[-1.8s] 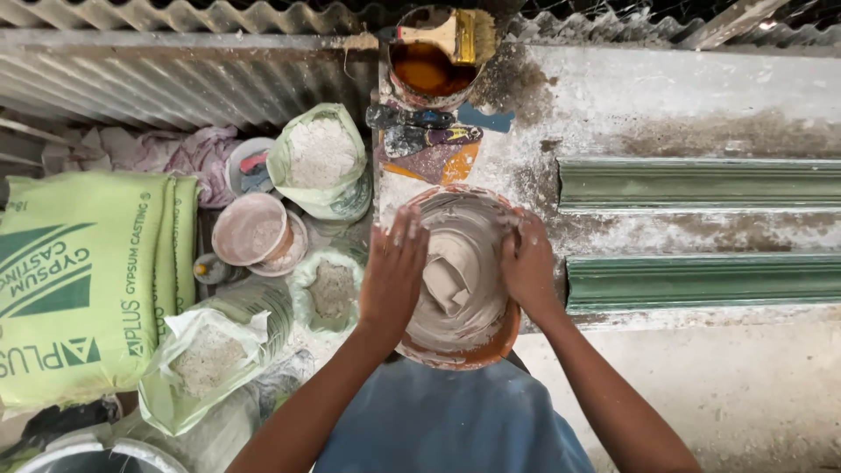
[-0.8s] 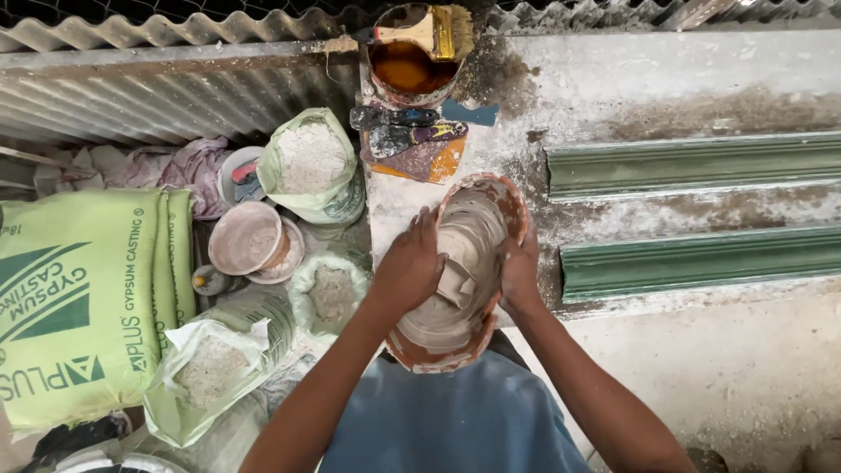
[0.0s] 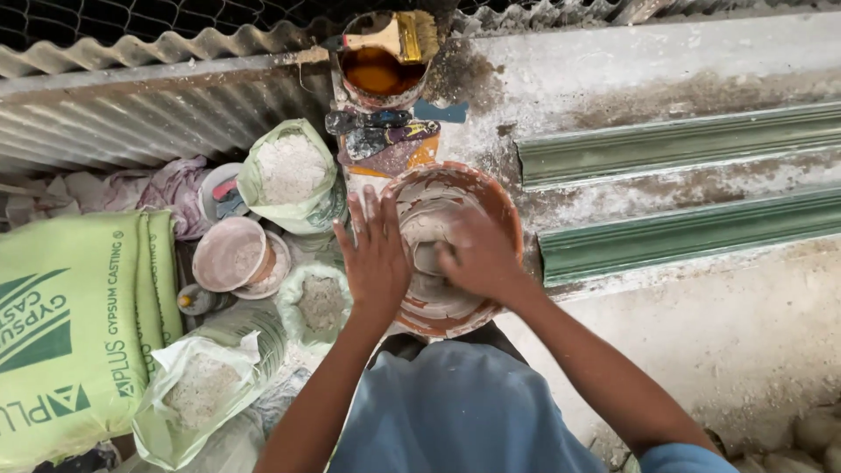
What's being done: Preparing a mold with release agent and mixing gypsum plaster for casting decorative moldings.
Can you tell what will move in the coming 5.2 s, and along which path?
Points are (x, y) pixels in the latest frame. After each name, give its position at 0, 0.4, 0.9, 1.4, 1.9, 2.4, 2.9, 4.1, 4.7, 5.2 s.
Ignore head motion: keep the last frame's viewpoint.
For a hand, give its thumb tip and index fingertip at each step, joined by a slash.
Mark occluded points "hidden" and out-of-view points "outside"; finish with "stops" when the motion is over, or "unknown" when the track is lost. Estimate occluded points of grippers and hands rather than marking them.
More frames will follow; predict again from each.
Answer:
orange flexible mixing basin: (444, 250) (446, 262) (480, 248) stops
small white plastic scoop container: (428, 258) (444, 250) (472, 228) (478, 231) (476, 229) (475, 235) (469, 228) (482, 218) (473, 216) (482, 231)
left hand: (403, 244)/(386, 201) (377, 241)/(375, 209) (441, 242)/(403, 207) (468, 217)/(435, 197) (450, 212)/(441, 207) (455, 217)/(438, 207) (436, 214)/(443, 218) (468, 219)/(433, 205) (477, 236)/(440, 210) (448, 231)/(435, 195)
right hand: (446, 248)/(443, 211) (446, 278)/(447, 227) (474, 225)/(470, 184) (468, 206)/(460, 206) (475, 206)/(457, 219) (469, 213)/(459, 215) (475, 205)/(470, 204) (490, 198)/(457, 215) (476, 235)/(471, 195) (473, 262)/(496, 209)

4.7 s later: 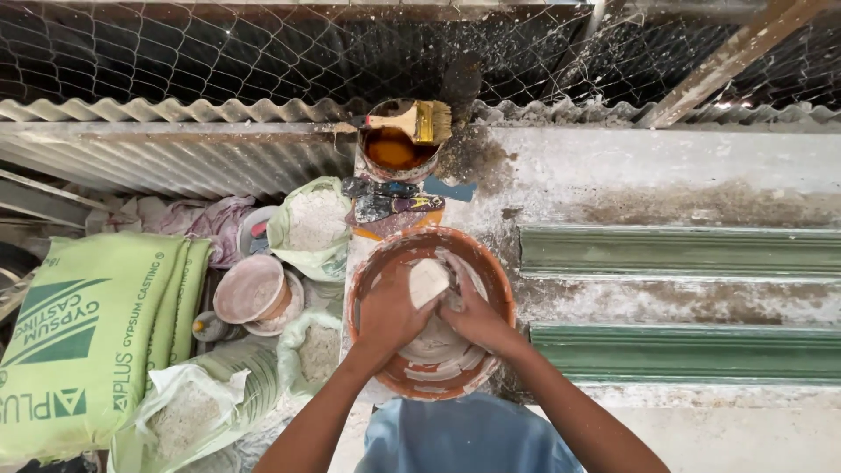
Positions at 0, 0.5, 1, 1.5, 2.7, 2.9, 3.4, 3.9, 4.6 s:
orange flexible mixing basin: (431, 313) (431, 313) (443, 334) (434, 324) (429, 315) stops
small white plastic scoop container: (428, 282) (432, 301) (436, 289) (430, 305) (427, 283) (425, 294) (413, 294) (412, 291) (414, 281)
putty knife with purple and yellow handle: (398, 206) (398, 206) (398, 206) (388, 211) (294, 288) (367, 325) (241, 302) (303, 310) (308, 303)
left hand: (439, 302)/(411, 270) (403, 293)/(400, 256) (371, 277)/(370, 252) (416, 214)/(415, 199) (325, 352)/(301, 321) (354, 376)/(349, 346) (263, 367)/(264, 331) (305, 369)/(310, 337) (328, 364)/(317, 330)
right hand: (440, 301)/(446, 260) (432, 327)/(472, 278) (443, 311)/(469, 260) (438, 333)/(461, 289) (427, 314)/(463, 271) (419, 325)/(443, 279) (412, 324)/(442, 291) (410, 318)/(436, 280) (408, 316)/(442, 288)

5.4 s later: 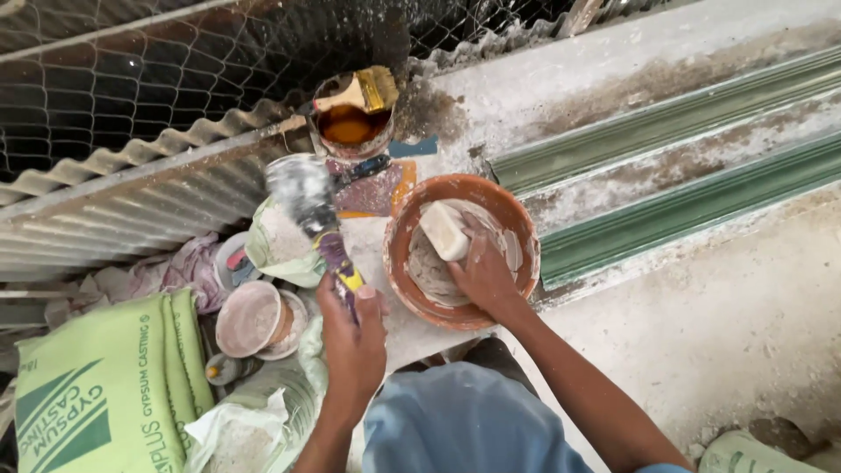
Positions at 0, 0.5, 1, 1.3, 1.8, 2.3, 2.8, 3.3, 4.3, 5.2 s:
orange flexible mixing basin: (463, 252) (463, 252) (463, 252) (463, 252) (463, 252) (463, 252) (463, 252) (463, 252) (461, 261) (459, 276)
small white plastic scoop container: (444, 231) (445, 230) (437, 229) (441, 228) (446, 232) (471, 219) (454, 228) (475, 231) (368, 181) (365, 157)
putty knife with purple and yellow handle: (325, 236) (338, 238) (392, 261) (331, 255) (417, 270) (387, 235) (389, 216) (438, 208) (319, 183) hidden
left hand: (368, 286)/(348, 265) (391, 286)/(367, 266) (403, 306)/(390, 296) (399, 298)/(384, 281) (433, 315)/(431, 305) (406, 290)/(411, 283) (418, 251)/(395, 245) (433, 249)/(410, 226) (356, 198)/(335, 196) (389, 241)/(385, 226)
right hand: (450, 258)/(467, 220) (448, 260)/(462, 224) (445, 262)/(460, 227) (444, 258)/(464, 222) (446, 262)/(464, 225) (495, 211)/(470, 211) (483, 210)/(456, 211) (491, 214)/(471, 214) (529, 238)/(535, 239) (520, 258)/(520, 233)

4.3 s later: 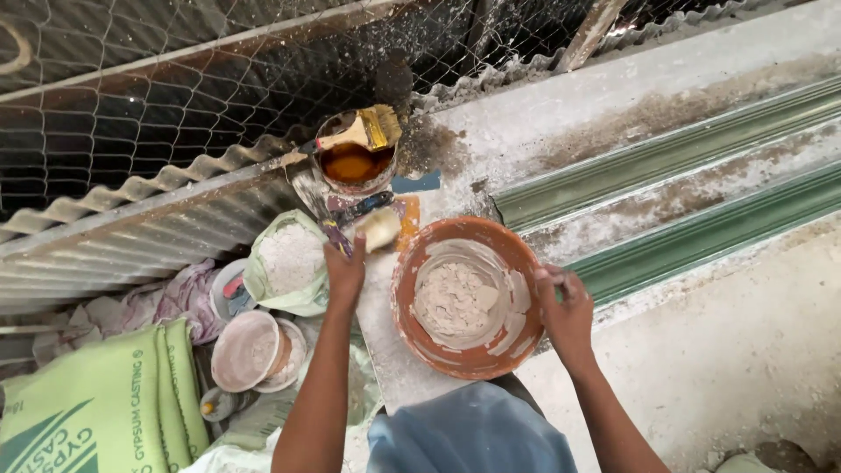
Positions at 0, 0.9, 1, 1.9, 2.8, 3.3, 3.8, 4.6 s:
orange flexible mixing basin: (468, 297) (466, 311) (461, 310) (437, 316) (435, 309) (472, 309) (454, 282) (460, 311)
small white plastic scoop container: (378, 230) (384, 202) stops
putty knife with purple and yellow handle: (326, 219) hidden hidden (400, 258) stops
left hand: (362, 233)/(341, 230) (394, 275)/(391, 260) (389, 262)/(385, 250) (406, 281)/(410, 259) (368, 308)/(381, 298) (388, 307)/(386, 287) (385, 294)/(387, 272) (431, 295)/(423, 255)
right hand: (537, 275)/(543, 275) (528, 294)/(527, 268) (520, 291)/(519, 266) (489, 241)/(491, 240) (522, 288)/(510, 277) (539, 293)/(514, 285) (533, 259)/(499, 256) (502, 245)/(498, 241)

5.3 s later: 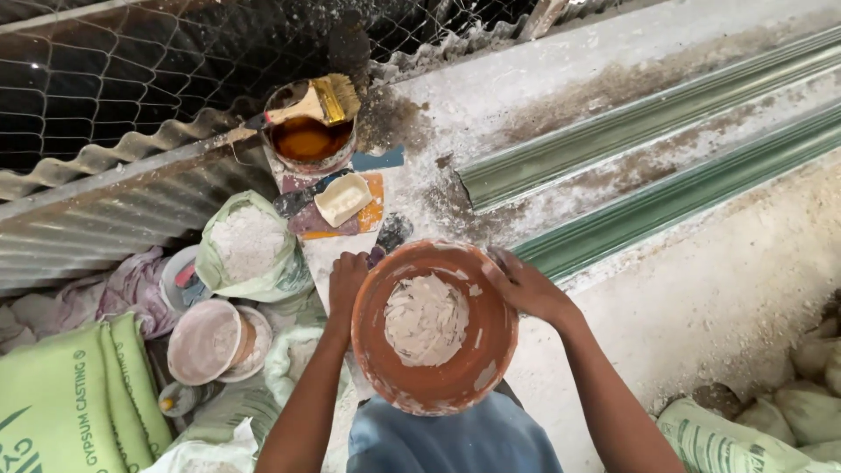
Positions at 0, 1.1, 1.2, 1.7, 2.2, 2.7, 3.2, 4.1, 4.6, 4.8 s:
putty knife with purple and yellow handle: (380, 248) (435, 270) (469, 288) (454, 278) (477, 330) (445, 293) (459, 277) (451, 280) (463, 281) (466, 272)
left hand: (372, 275)/(362, 261) (442, 318)/(431, 270) (456, 325)/(454, 276) (458, 325)/(465, 270) (456, 353)/(485, 305) (441, 323)/(442, 275) (456, 317)/(447, 276) (454, 298)/(448, 279) (464, 300)/(456, 272) (471, 286)/(458, 259)
right hand: (486, 267)/(493, 247) (484, 240)/(458, 239) (490, 235)/(457, 236) (511, 225)/(458, 234) (504, 228)/(461, 235) (502, 232)/(461, 241) (470, 261)/(459, 237) (463, 257)/(455, 242) (497, 233)/(458, 241) (502, 232)/(461, 243)

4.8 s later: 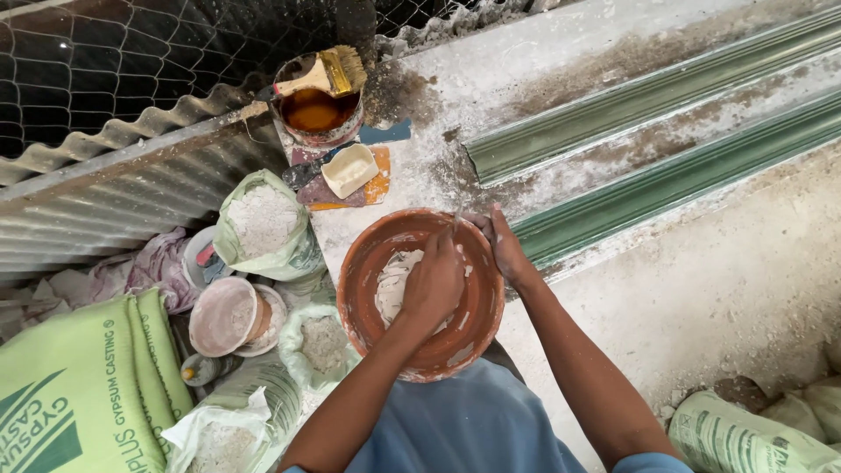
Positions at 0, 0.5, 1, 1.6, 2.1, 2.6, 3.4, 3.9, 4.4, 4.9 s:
orange flexible mixing basin: (420, 294) (417, 295) (417, 297) (416, 297) (431, 257) (432, 242) (438, 255) (444, 257) (445, 250) (444, 247)
putty knife with purple and yellow handle: (452, 240) (462, 249) (406, 323) (405, 315) (419, 262) (443, 262) (473, 280) (476, 274) (465, 279) (456, 287)
left hand: (459, 256)/(448, 230) (456, 265)/(456, 252) (432, 305)/(434, 298) (445, 299)/(449, 297) (423, 270)/(415, 264) (452, 253)/(443, 250) (480, 237)/(475, 237) (473, 232)/(473, 229) (476, 235)/(474, 235) (465, 238)/(463, 239)
right hand: (497, 205)/(457, 218) (494, 209)/(460, 220) (482, 243)/(468, 239) (475, 246)/(462, 235) (472, 197)/(457, 185) (442, 182)/(423, 165) (434, 205)/(415, 190) (440, 207)/(417, 195) (435, 204)/(412, 194) (433, 200)/(409, 189)

